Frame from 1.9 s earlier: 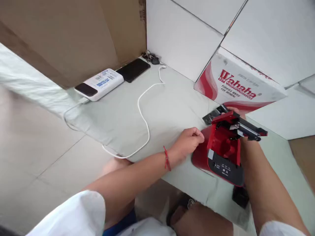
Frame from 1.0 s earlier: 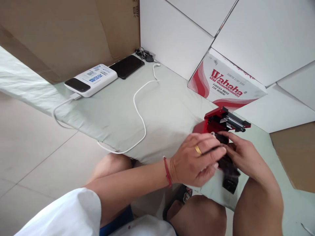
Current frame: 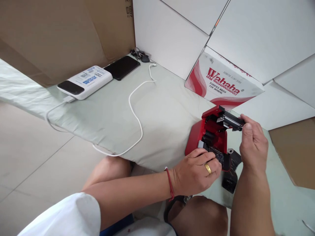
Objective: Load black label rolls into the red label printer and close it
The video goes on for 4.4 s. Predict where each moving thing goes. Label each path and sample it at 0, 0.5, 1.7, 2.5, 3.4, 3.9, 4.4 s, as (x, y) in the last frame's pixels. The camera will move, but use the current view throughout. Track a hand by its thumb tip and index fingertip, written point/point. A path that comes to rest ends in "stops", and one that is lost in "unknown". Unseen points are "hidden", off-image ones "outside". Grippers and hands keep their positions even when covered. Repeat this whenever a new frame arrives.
red label printer with black lid: (211, 136) (209, 140) (212, 142) (216, 141) (215, 142) stops
black label roll with white core: (211, 142) (215, 154) (215, 157) (212, 144) (233, 143) (228, 137) (228, 137)
black label roll with white core: (232, 168) (232, 168) (232, 168) (232, 168) (232, 168) (235, 165) (245, 165)
left hand: (217, 169)/(220, 167) (221, 175)/(222, 173) (201, 145)/(199, 115) (203, 144)/(199, 124) (204, 144)/(199, 125) stops
right hand: (250, 123)/(242, 115) (229, 156)/(224, 144) (229, 180)/(217, 164) (227, 144)/(221, 145) (231, 142)/(226, 137) (233, 155)/(229, 152) (235, 153)/(224, 143)

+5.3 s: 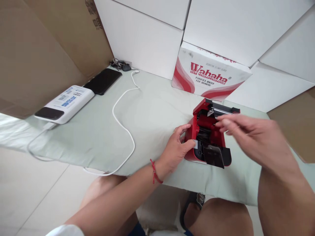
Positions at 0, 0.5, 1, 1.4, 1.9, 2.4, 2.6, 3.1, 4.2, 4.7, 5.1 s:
black label roll with white core: (225, 129) (225, 129) (225, 129) (225, 129) (225, 129) hidden hidden hidden (267, 159) (206, 131) (208, 139)
black label roll with white core: (207, 141) (207, 141) (207, 141) (213, 152) (210, 142) (207, 148) (207, 145) (246, 163) (245, 149) stops
left hand: (197, 142)/(193, 126) (197, 133)/(194, 109) (196, 133)/(201, 125) (197, 145)/(187, 113) (197, 144)/(188, 116) (197, 145)/(194, 122) (197, 145)/(195, 123) (198, 144)/(194, 124) (203, 161)/(203, 139) (205, 170)/(222, 161) (204, 165)/(216, 159)
right hand: (223, 119)/(216, 116) (233, 138)/(223, 130) (224, 153)/(219, 142) (225, 164)/(217, 153) (224, 170)/(216, 165) (204, 131)/(201, 130) (203, 134)/(200, 131) (252, 152)/(252, 152) (253, 158)/(250, 144) (212, 132)/(206, 125) (220, 121)/(214, 120)

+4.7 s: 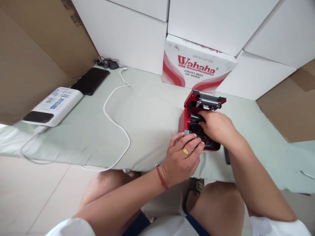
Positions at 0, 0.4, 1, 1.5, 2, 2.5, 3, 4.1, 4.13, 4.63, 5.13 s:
black label roll with white core: (198, 122) (198, 127) (202, 139) (202, 139) (205, 141) (203, 141) (199, 131) (234, 138) (235, 138) (213, 157) (213, 157)
black label roll with white core: (227, 155) (227, 155) (227, 155) (227, 155) (227, 155) (227, 155) (227, 155) (227, 155) (227, 155) (230, 138) (238, 144)
left hand: (196, 156)/(210, 146) (195, 151)/(205, 144) (200, 153)/(209, 149) (200, 155)/(209, 149) (184, 130)/(187, 115) (185, 132)/(181, 103) (185, 133)/(182, 105) (169, 135)/(166, 131) (170, 135)/(166, 131) (173, 136)/(171, 131) (173, 135)/(172, 131)
right hand: (203, 122)/(198, 116) (208, 110)/(202, 110) (213, 131)/(206, 123) (220, 138)/(207, 128) (218, 145)/(204, 138) (219, 154)/(207, 147) (219, 148)/(208, 149) (238, 133)/(236, 129) (235, 136)/(233, 133) (228, 132)/(225, 127) (245, 142)/(238, 129)

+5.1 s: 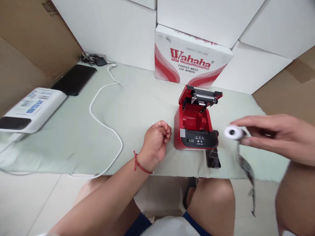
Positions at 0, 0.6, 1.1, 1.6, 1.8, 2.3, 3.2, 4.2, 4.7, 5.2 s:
black label roll with white core: (239, 143) (194, 123) (195, 129) (203, 141) (205, 138) (203, 140) (202, 139) (195, 130) (197, 128) (237, 146)
left hand: (169, 135)/(167, 131) (206, 160)/(209, 145) (197, 150)/(206, 152) (200, 155)/(209, 158) (204, 157)/(213, 150) (187, 119)/(183, 104) (186, 136)/(183, 105) (185, 135)/(180, 111) (186, 134)/(180, 114) (185, 134)/(180, 116)
right hand: (245, 139)/(237, 125) (199, 120)/(193, 118) (226, 90)/(220, 87) (214, 128)/(203, 120) (215, 137)/(204, 125) (215, 137)/(204, 126) (213, 143)/(203, 132) (211, 132)/(206, 136) (197, 123)/(194, 121) (239, 134)/(241, 130)

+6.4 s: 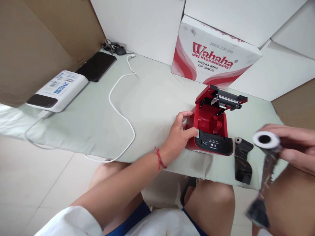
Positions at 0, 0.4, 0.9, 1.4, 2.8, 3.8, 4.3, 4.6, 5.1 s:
black label roll with white core: (267, 154) (209, 124) (209, 129) (213, 138) (217, 142) (211, 129) (251, 136) (234, 150) (224, 165)
left hand: (200, 132)/(193, 115) (210, 165)/(221, 151) (212, 153)/(218, 150) (217, 154)/(222, 157) (200, 134)/(199, 102) (201, 134)/(199, 111) (201, 133)/(197, 113) stops
right hand: (264, 144)/(255, 136) (210, 121)/(204, 116) (249, 100)/(242, 92) (224, 136)/(218, 129) (227, 155)/(215, 148) (210, 124)/(204, 123) (260, 131)/(254, 119) (239, 142)/(234, 137) (242, 144)/(238, 140)

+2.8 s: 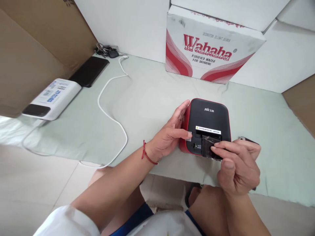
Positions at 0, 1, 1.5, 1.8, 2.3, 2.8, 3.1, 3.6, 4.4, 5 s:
red label printer with black lid: (206, 127) (205, 124) (205, 124) (206, 125) (205, 125) (200, 122) (200, 122) (200, 122) (208, 122) (208, 128)
black label roll with white core: (211, 146) (205, 130) (244, 142) (233, 153) (222, 170) stops
black label roll with white core: (248, 142) (248, 142) (248, 142) (248, 142) (247, 159) (240, 163) (205, 125) (197, 133) (217, 149) (217, 149)
left hand: (192, 137)/(192, 100) (194, 136)/(192, 110) (194, 136)/(190, 113) (192, 134)/(190, 113) (193, 134)/(189, 113) (214, 188)/(217, 183) (209, 177)/(220, 177) (207, 161)/(216, 161) (209, 157)/(224, 145) (194, 132)/(191, 110)
right hand: (223, 160)/(209, 151) (207, 124)/(201, 123) (261, 132)/(255, 116) (240, 143)/(237, 137) (246, 144)/(242, 139) (252, 151)/(244, 133) (209, 121)/(203, 116) (204, 114)/(199, 113) (225, 133)/(216, 132) (225, 135)/(214, 131)

